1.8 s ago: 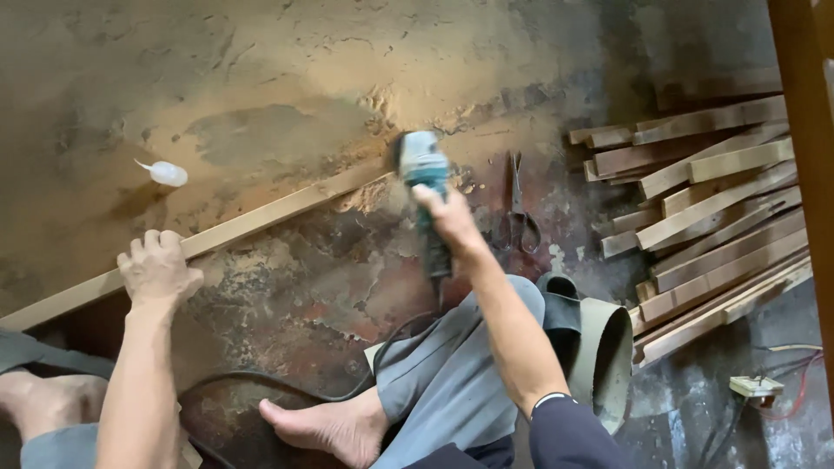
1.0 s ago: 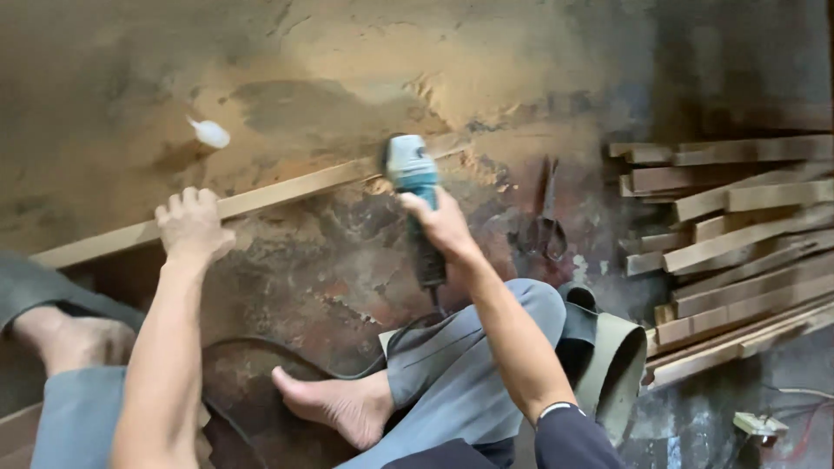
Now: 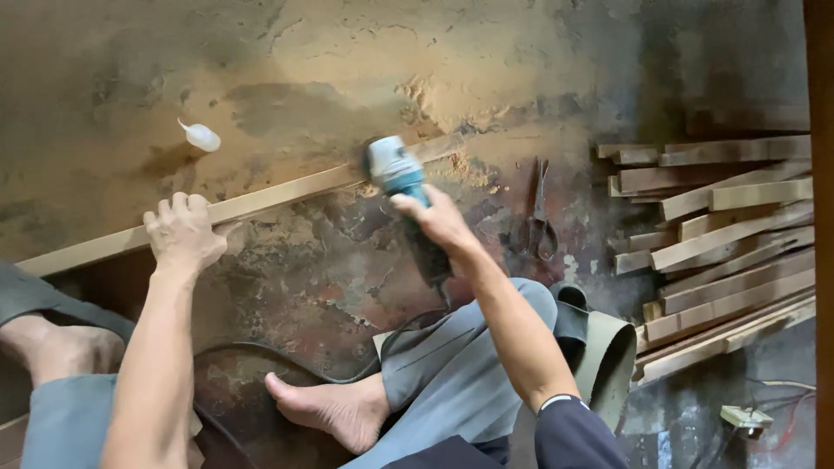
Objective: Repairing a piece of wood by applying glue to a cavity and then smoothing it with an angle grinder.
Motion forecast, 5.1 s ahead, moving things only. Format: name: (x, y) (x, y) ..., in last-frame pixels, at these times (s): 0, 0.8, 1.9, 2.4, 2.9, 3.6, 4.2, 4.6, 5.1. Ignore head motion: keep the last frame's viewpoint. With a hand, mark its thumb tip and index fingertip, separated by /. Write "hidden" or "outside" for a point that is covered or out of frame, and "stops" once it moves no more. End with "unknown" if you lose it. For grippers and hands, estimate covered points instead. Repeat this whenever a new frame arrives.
teal and silver angle grinder: (408, 195) (451, 188) (412, 223) (427, 217) (372, 227) (435, 206) (474, 198) (361, 242) (491, 205)
long light wooden plank: (240, 206) (240, 207) (227, 223) (232, 223) (230, 224) (231, 223) stops
left hand: (235, 224)/(200, 210) (232, 228)/(197, 211) (208, 230)/(206, 222) (208, 228)/(205, 220) (209, 228)/(205, 223) (209, 230)/(205, 222) (209, 231)/(206, 226) (208, 231)/(205, 226) (207, 230)/(202, 220)
right hand: (402, 198)/(409, 199) (440, 189)/(441, 194) (398, 231)/(401, 224) (416, 212)/(417, 218) (359, 228)/(366, 231) (426, 198)/(425, 206) (468, 187)/(462, 197) (350, 239)/(363, 240) (491, 192)/(480, 201)

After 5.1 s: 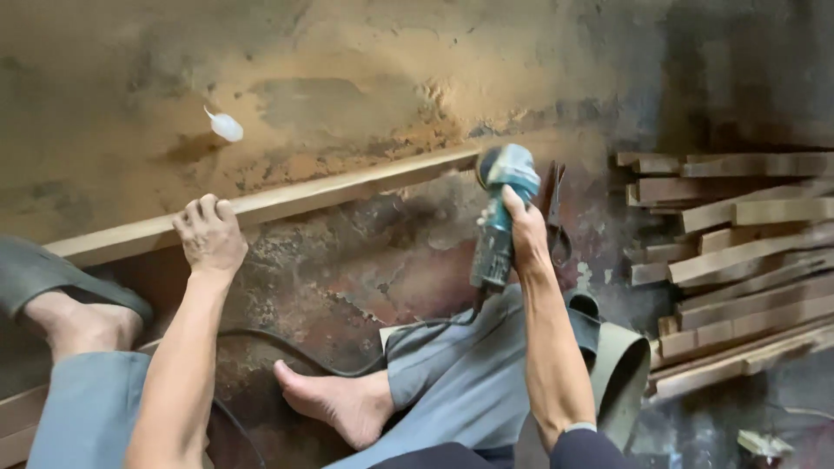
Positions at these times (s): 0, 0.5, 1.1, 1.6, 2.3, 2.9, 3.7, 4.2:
teal and silver angle grinder: (503, 206) (429, 226) (467, 199) (352, 221) (390, 210) (478, 195) (483, 198) (401, 219)
left hand: (225, 217)/(221, 207) (227, 223)/(220, 204) (241, 218)/(223, 198) (237, 218)/(223, 198) (243, 218)/(223, 197) stops
right hand: (503, 193)/(492, 202) (415, 237)/(420, 228) (457, 190)/(454, 197) (342, 216)/(356, 215) (379, 204)/(384, 211) (475, 181)/(466, 193) (478, 186)/(471, 197) (389, 214)/(394, 217)

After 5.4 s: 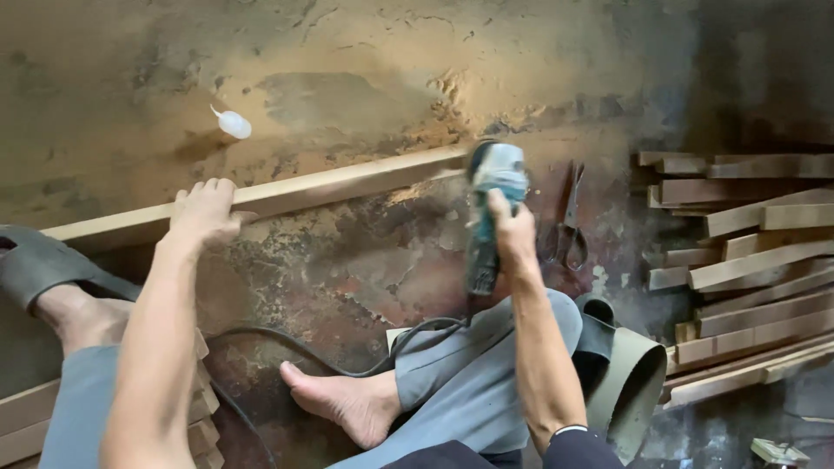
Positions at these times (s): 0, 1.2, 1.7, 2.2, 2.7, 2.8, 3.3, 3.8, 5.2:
teal and silver angle grinder: (493, 206) (492, 226) (370, 227) (479, 200) (479, 203) (496, 203) (466, 210) (563, 214) (554, 211)
small white glue bottle: (233, 124) (233, 124) (233, 124) (233, 124) (233, 124) (233, 124) (233, 124) (230, 126) (460, 191)
left hand: (250, 217)/(231, 197) (241, 216)/(221, 172) (243, 230)/(232, 187) (323, 219)/(301, 184) (302, 175)/(283, 161) (320, 184)/(308, 171) (255, 145)/(177, 136) (255, 127)/(230, 109) (465, 199)/(447, 194)
right hand: (489, 192)/(481, 200) (488, 222)/(485, 221) (356, 232)/(371, 223) (464, 196)/(463, 200) (466, 203)/(469, 204) (483, 199)/(484, 202) (457, 211)/(463, 211) (566, 213)/(558, 207) (558, 211)/(547, 204)

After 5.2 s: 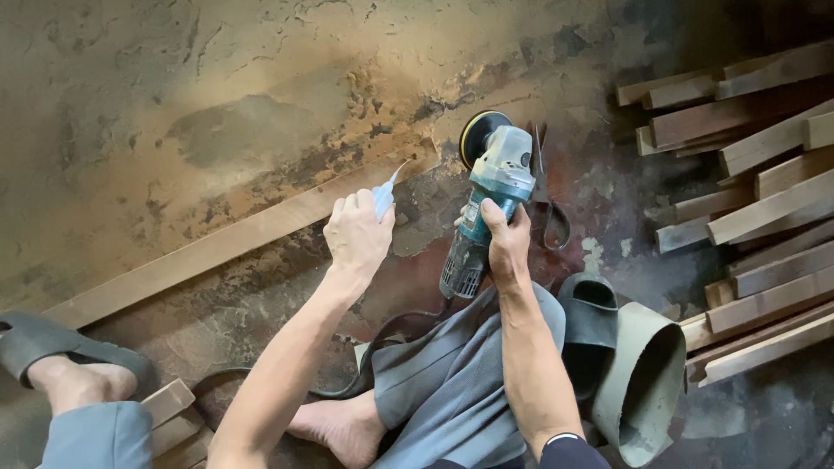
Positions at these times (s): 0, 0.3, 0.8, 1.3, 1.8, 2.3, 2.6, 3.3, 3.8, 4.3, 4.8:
teal and silver angle grinder: (489, 202) (487, 203) (488, 201) (375, 234) (424, 210) (402, 234) (420, 212) (422, 212) (432, 209) (427, 214) (414, 211)
small white glue bottle: (380, 201) (375, 202) (361, 198) (170, 167) (179, 161) stops
left hand: (393, 206)/(370, 205) (388, 208)/(366, 206) (371, 206)/(350, 194) (191, 164)/(175, 160) (333, 192)/(325, 173) (395, 178)/(390, 168) (420, 155)/(422, 150) (412, 149)/(414, 147) (425, 145)/(426, 139) (421, 147)/(424, 141) (404, 145)/(409, 143)
right hand: (487, 203)/(483, 193) (486, 203)/(483, 194) (484, 203)/(482, 193) (364, 258)/(387, 228) (404, 221)/(422, 210) (388, 243)/(400, 220) (406, 221)/(415, 200) (407, 220)/(419, 198) (417, 218)/(429, 196) (414, 224)/(426, 205) (403, 227)/(412, 208)

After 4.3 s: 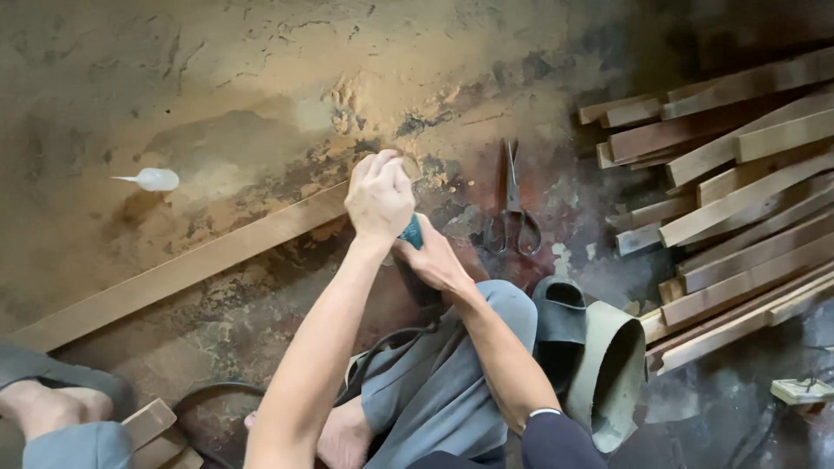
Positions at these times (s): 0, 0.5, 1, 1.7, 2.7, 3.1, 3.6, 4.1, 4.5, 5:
teal and silver angle grinder: (408, 229) (396, 227) (420, 226) (415, 225) (415, 222) (368, 239) (427, 226) (343, 255) (383, 242) (334, 262)
left hand: (401, 167)/(404, 161) (385, 166)/(389, 163) (419, 163)/(420, 159) (413, 163)/(415, 161) (413, 158)/(415, 156) (346, 183)/(351, 176) (421, 164)/(422, 163) (316, 200)/(320, 192) (367, 182)/(371, 178) (306, 204)/(313, 200)
right hand: (396, 239)/(406, 220) (386, 243)/(394, 224) (407, 236)/(416, 221) (401, 235)/(410, 219) (402, 232)/(410, 217) (358, 252)/(370, 231) (410, 236)/(417, 227) (339, 268)/(351, 245) (377, 248)/(384, 234) (328, 274)/(343, 253)

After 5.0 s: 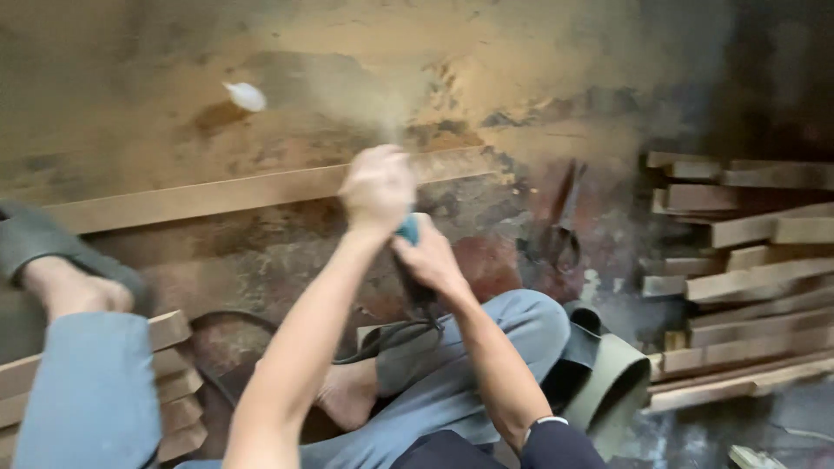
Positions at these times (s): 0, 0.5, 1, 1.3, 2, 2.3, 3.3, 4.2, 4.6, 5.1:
teal and silver angle grinder: (405, 227) (419, 230) (460, 231) (416, 227) (477, 234) (490, 233) (493, 228) (445, 219) (466, 216) (444, 218)
left hand: (403, 164)/(407, 162) (416, 165)/(420, 163) (473, 171)/(475, 171) (416, 167)/(418, 163) (496, 177)/(498, 173) (517, 176)/(517, 175) (518, 171)/(517, 167) (453, 161)/(455, 158) (479, 162)/(482, 157) (454, 164)/(459, 156)
right hand: (395, 236)/(409, 221) (408, 237)/(416, 226) (446, 236)/(454, 227) (405, 236)/(414, 223) (462, 236)/(473, 232) (474, 232)/(480, 230) (473, 229)/(480, 228) (430, 233)/(442, 223) (451, 223)/(460, 215) (434, 228)/(442, 218)

